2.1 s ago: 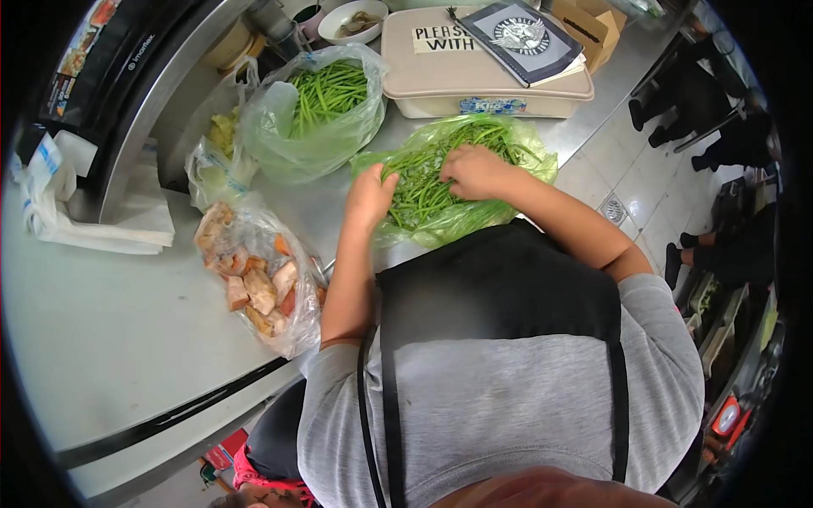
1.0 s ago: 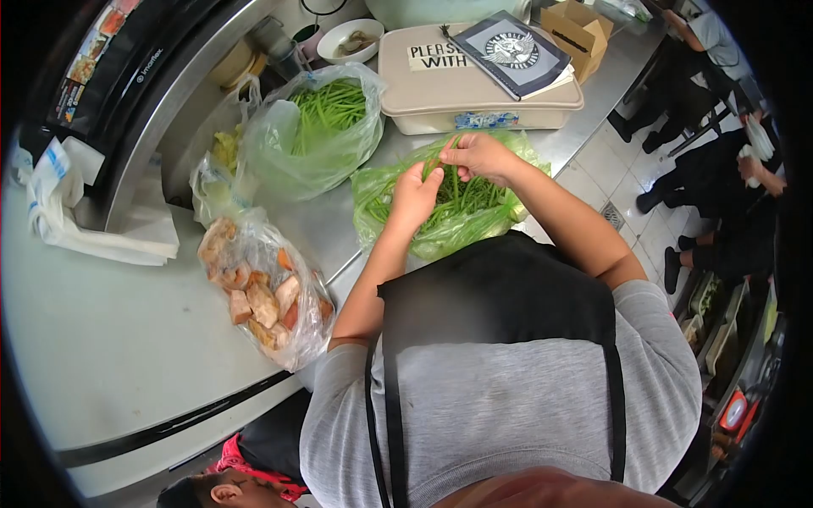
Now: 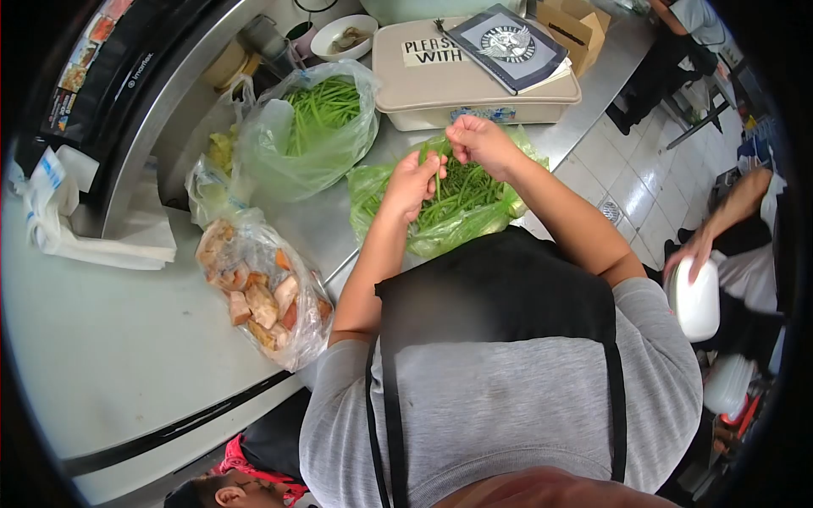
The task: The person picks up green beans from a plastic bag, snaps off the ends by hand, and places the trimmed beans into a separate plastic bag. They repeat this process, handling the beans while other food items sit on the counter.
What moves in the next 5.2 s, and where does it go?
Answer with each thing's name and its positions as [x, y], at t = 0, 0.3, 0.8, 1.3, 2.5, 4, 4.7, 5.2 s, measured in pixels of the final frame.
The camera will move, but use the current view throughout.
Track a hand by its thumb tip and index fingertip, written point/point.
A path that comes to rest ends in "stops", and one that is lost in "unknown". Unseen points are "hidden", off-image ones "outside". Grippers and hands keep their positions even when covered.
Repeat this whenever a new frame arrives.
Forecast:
bunch of green beans: [424, 159] [412, 150] [420, 156] [455, 175] [447, 168] [374, 146] [406, 160] [415, 166]
left hand: [437, 157]/[442, 158] [421, 146]/[427, 148] [430, 155]/[429, 150] [464, 175]/[455, 165] [463, 167]/[457, 171] [391, 142]/[392, 145] [413, 165]/[408, 162] [419, 175]/[411, 166]
right hand: [447, 131]/[452, 138] [451, 158]/[459, 176] [474, 143]/[479, 153] [484, 152]/[486, 148] [498, 180]/[500, 175] [434, 182]/[432, 176] [459, 167]/[463, 165] [459, 164]/[460, 151]

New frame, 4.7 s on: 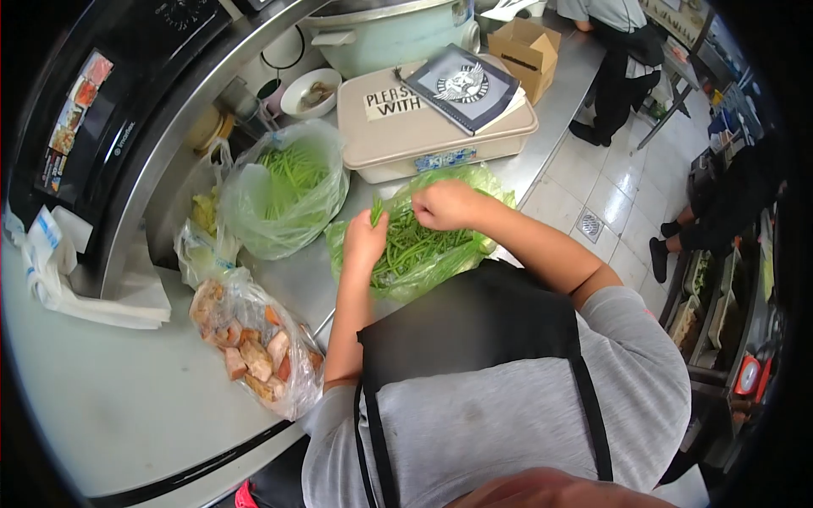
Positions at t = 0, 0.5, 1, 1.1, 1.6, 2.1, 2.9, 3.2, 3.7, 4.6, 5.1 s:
bunch of green beans: [376, 213] [385, 218] [403, 211] [405, 208] [399, 210] [386, 207] [384, 212] [371, 215] [369, 214] [390, 220] [451, 268]
left hand: [383, 217]/[378, 214] [389, 226]/[381, 218] [408, 222]/[401, 217] [418, 219]/[417, 221] [414, 210]/[417, 214] [401, 203]/[403, 204] [400, 207]/[402, 208] [383, 208]/[386, 210] [375, 210]/[383, 215] [406, 223]/[408, 221] [452, 279]/[450, 273]
right hand: [424, 215]/[428, 212] [424, 212]/[424, 199] [422, 212]/[429, 209] [421, 198]/[428, 209] [424, 219]/[431, 226] [427, 224]/[426, 233] [437, 201]/[440, 208] [439, 189]/[442, 194] [468, 225]/[473, 202] [475, 200]/[486, 186] [458, 205]/[461, 192]

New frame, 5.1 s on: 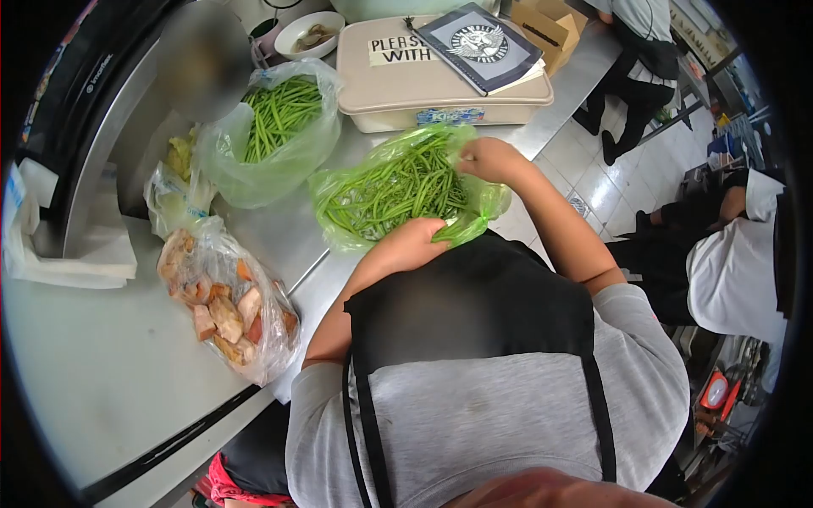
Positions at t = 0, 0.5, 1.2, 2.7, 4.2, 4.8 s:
bunch of green beans: [447, 232] [448, 233] [441, 236] [341, 158] [357, 164] [332, 162]
left hand: [448, 245]/[445, 238] [451, 247]/[451, 235] [447, 250]/[443, 232] [359, 149]/[361, 147] [375, 165]/[371, 165] [351, 156]/[352, 159]
right hand: [460, 166]/[464, 153] [441, 206]/[421, 191] [410, 199]/[408, 198] [407, 153]/[409, 162] [394, 141]/[392, 146] [397, 147]/[400, 158]

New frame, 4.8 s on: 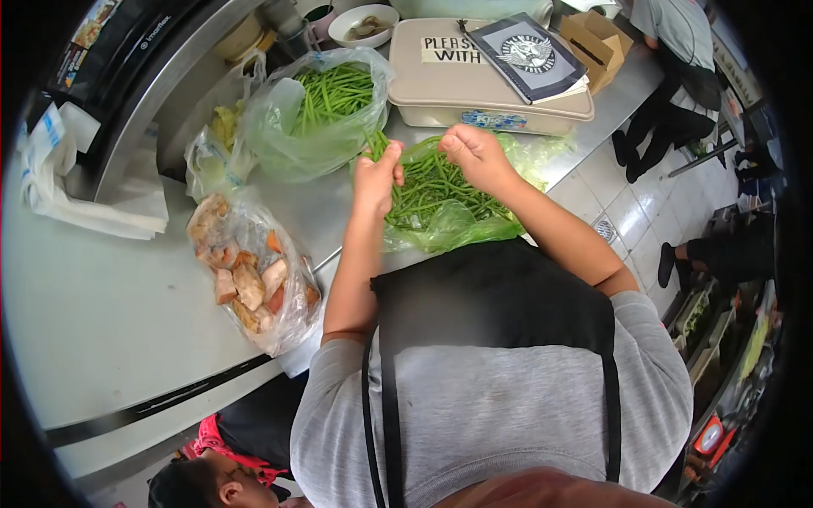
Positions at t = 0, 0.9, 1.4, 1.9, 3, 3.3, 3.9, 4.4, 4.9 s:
bunch of green beans: [377, 147] [426, 165] [415, 154] [396, 155] [407, 143] [421, 146] [436, 149] [330, 66] hidden
left hand: [396, 144]/[397, 147] [437, 169]/[432, 160] [433, 151]/[436, 153] [407, 144]/[410, 149] [425, 137]/[421, 133] [442, 146]/[440, 141] [446, 159]/[440, 150] [333, 69]/[324, 58] [314, 117]/[300, 83]
right hand: [443, 140]/[444, 151] [473, 176]/[476, 175] [463, 150]/[469, 157] [473, 130]/[468, 134] [452, 169]/[453, 173] [453, 160]/[460, 163] [458, 147]/[464, 143] [478, 170]/[475, 171] [506, 141]/[505, 124]

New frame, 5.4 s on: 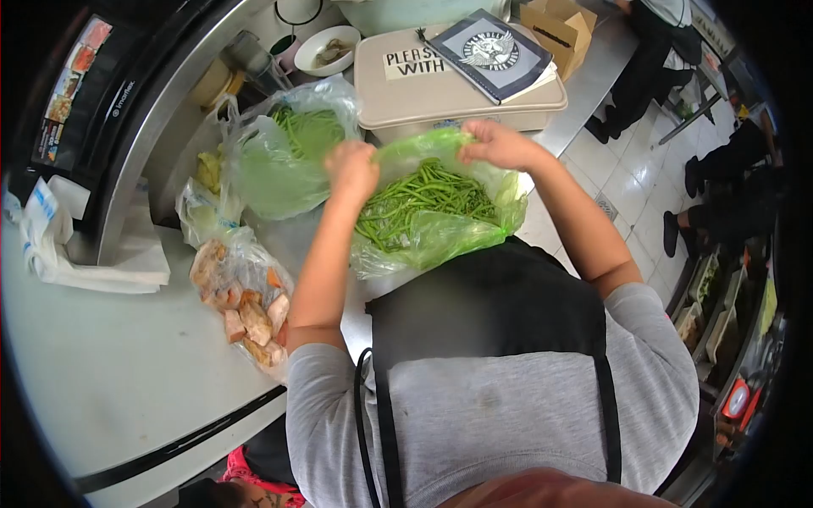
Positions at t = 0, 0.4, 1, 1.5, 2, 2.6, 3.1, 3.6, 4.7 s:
left hand: [372, 164]/[373, 154] [395, 167]/[381, 131] [434, 235]/[436, 230] [440, 259]/[442, 259] [446, 244]/[450, 235] [417, 200]/[424, 193] [436, 213]/[443, 212] [436, 213]/[441, 220] [434, 214]/[436, 211]
right hand: [461, 154]/[460, 149] [472, 136]/[474, 121] [445, 182]/[431, 160] [467, 201]/[473, 192] [487, 215]/[486, 206] [454, 228]/[456, 228] [455, 203]/[459, 205] [447, 216]/[449, 212] [482, 195]/[485, 191]

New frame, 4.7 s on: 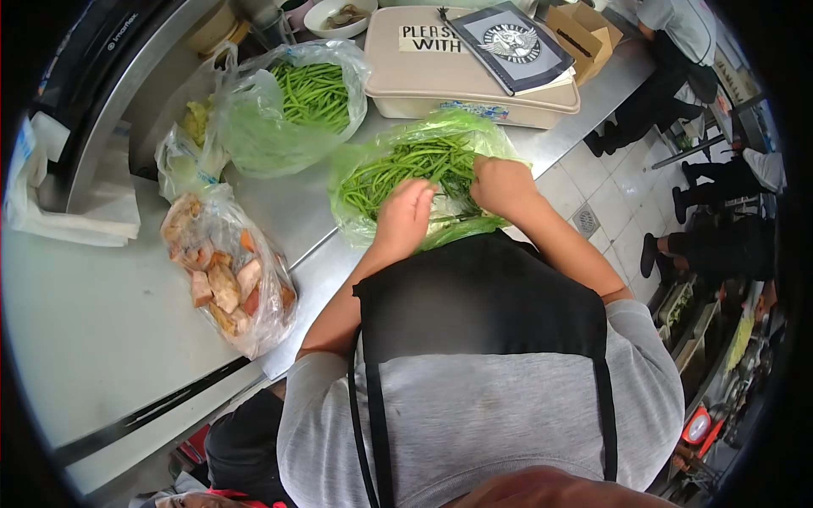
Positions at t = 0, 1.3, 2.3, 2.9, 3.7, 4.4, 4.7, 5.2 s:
small bunch of green beans: [432, 190] [409, 142] [415, 134] [405, 139] [400, 156] [350, 141] [315, 164] [352, 190]
left hand: [431, 194]/[433, 190] [404, 137]/[413, 135] [429, 138]/[432, 141] [424, 142]/[428, 140] [403, 168]/[398, 159] [363, 142]/[367, 147] [331, 158]/[335, 163] [354, 199]/[349, 188]
right hand: [482, 182]/[485, 179] [456, 164]/[459, 173] [467, 140]/[462, 147] [456, 139]/[458, 144] [422, 155]/[428, 151] [410, 138]/[406, 139] [389, 187]/[376, 183] [445, 190]/[430, 181]

